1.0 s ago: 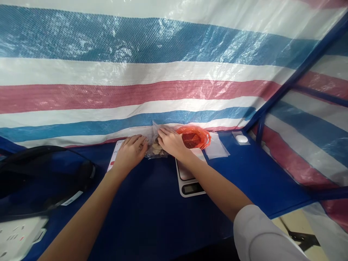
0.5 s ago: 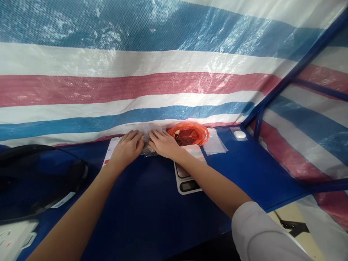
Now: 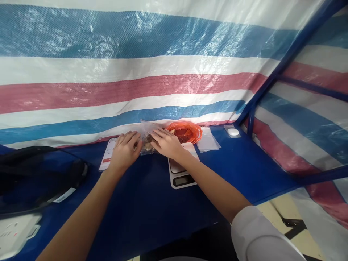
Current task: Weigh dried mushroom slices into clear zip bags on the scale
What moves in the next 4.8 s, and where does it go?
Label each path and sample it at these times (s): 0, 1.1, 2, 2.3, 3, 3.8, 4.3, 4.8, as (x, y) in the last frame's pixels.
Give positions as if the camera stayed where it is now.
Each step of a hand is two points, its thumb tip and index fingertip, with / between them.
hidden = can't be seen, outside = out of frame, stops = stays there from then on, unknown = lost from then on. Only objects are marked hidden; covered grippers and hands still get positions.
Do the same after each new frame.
clear zip bag for a new portion: (207, 140) (207, 140) (207, 136) (207, 137) (208, 142) (187, 148) (178, 147) (174, 155)
zip bag full of mushroom slices: (148, 140) (158, 128) stops
left hand: (141, 141)/(142, 135) (165, 164)/(163, 154) (165, 163)/(163, 154) (165, 162)/(163, 154) (164, 160)/(162, 153) (181, 145)/(182, 143) (170, 140)/(167, 144) (171, 140)/(169, 142)
right hand: (152, 141)/(150, 134) (201, 156)/(197, 148) (201, 145)/(198, 140) (202, 146)/(199, 142) (213, 141)/(210, 139) (196, 140)/(192, 140) (189, 131)/(182, 134) (171, 137)/(171, 140)

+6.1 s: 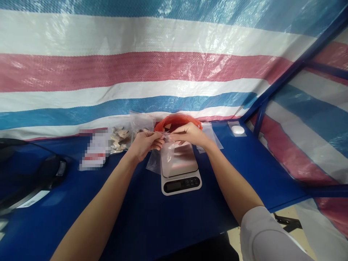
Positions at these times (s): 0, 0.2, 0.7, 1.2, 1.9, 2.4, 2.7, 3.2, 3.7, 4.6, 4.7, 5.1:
clear zip bag for a new portion: (166, 154) (166, 153) (171, 149) (175, 146) (169, 144) (170, 146) (171, 146) (161, 142) (151, 142) (153, 142) stops
left hand: (165, 134)/(164, 139) (167, 135)/(166, 140) (165, 138)/(162, 145) (181, 148)/(169, 123) (176, 143)/(169, 128) (178, 147)/(171, 127) (180, 148)/(171, 127) (171, 138)/(165, 128) (162, 130)/(156, 127) (165, 132)/(158, 126) (165, 132)/(158, 126) (166, 136)/(161, 126)
right hand: (168, 137)/(170, 140) (169, 132)/(172, 139) (178, 136)/(178, 139) (180, 135)/(183, 140) (177, 131)/(178, 137) (169, 140)/(174, 146) (170, 138)/(171, 142) (180, 126)/(178, 126) (170, 126)/(167, 126) (171, 128)/(169, 129) (171, 129)/(168, 130) (171, 126)/(169, 127)

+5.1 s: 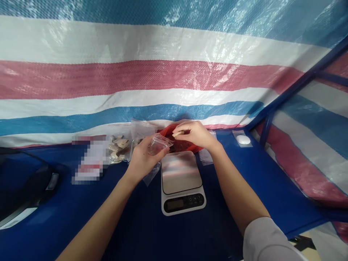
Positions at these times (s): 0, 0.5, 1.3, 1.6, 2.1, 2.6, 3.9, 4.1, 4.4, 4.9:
clear zip bag for a new portion: (156, 154) (160, 161) (153, 157) (153, 157) (154, 159) (154, 159) (158, 161) (157, 160) (153, 159) (153, 159)
dried mushroom slice: (176, 134) (164, 147) (150, 167) (150, 166) (151, 167) (151, 167) hidden hidden (148, 169) (147, 170)
dried mushroom slice: hidden hidden hidden hidden (175, 142) (173, 141) (161, 147) hidden hidden hidden
left hand: (169, 147)/(163, 136) (174, 153)/(170, 139) (165, 147)/(158, 136) (163, 146)/(157, 135) (165, 147)/(159, 136) (166, 148)/(159, 136) (173, 154)/(169, 137) (171, 152)/(165, 136) (167, 148)/(161, 136) (168, 149)/(163, 136)
right hand: (174, 136)/(172, 138) (167, 147)/(163, 151) (170, 147)/(169, 146) (170, 147)/(167, 140) (174, 143)/(171, 142) (176, 141)/(170, 143) (166, 148)/(160, 150) (169, 145)/(163, 145) (177, 141)/(171, 143) (171, 148)/(168, 148)

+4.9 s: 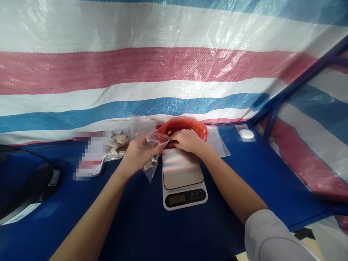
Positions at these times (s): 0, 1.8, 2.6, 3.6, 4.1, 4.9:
clear zip bag for a new portion: (153, 154) (158, 156) (168, 154) (185, 163) (184, 157) (184, 157)
dried mushroom slice: (147, 166) hidden hidden (176, 164) (169, 160) (169, 160)
left hand: (168, 144)/(162, 131) (172, 150)/(171, 133) (180, 156)/(174, 135) (171, 168)/(169, 154) (157, 173)/(156, 158) (156, 173)/(156, 158)

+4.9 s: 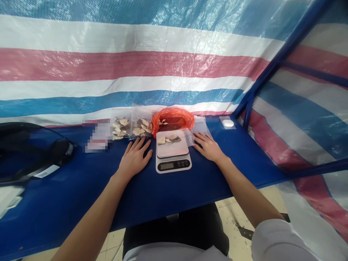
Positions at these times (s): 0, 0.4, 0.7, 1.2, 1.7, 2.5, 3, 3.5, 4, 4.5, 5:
dried mushroom slice: (162, 141) (162, 141) (162, 141) hidden hidden (162, 151) (166, 155) (163, 155) (166, 158) (171, 159) (172, 159)
dried mushroom slice: (172, 138) (172, 138) (172, 138) (170, 139) (169, 140) (168, 143) (170, 146) (169, 146) (170, 148) (174, 148) (174, 149)
left hand: (151, 150)/(151, 141) (150, 148)/(150, 141) (155, 144)/(156, 137) (163, 145)/(166, 139) (165, 136)/(167, 131) (166, 125)/(165, 127) (164, 123)/(163, 127) (163, 123)/(162, 127) (162, 126)/(162, 129) stops
right hand: (193, 144)/(190, 137) (194, 143)/(190, 137) (194, 135)/(191, 134) (186, 138)/(186, 135) (182, 136)/(181, 131) (181, 123)/(180, 118) (177, 123)/(176, 124) (177, 125)/(176, 127) (177, 126)/(177, 128) stops

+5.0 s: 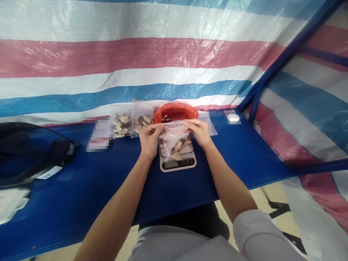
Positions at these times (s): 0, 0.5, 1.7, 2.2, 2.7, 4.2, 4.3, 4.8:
left hand: (164, 125)/(164, 127) (167, 127)/(166, 129) (170, 124)/(169, 127) (174, 122)/(171, 124) (175, 126)/(173, 126) (174, 127)/(172, 129) stops
right hand: (184, 122)/(183, 124) (181, 124)/(181, 126) (183, 122)/(182, 125) (182, 123)/(181, 125) (182, 123)/(181, 126) (179, 125)/(178, 127) stops

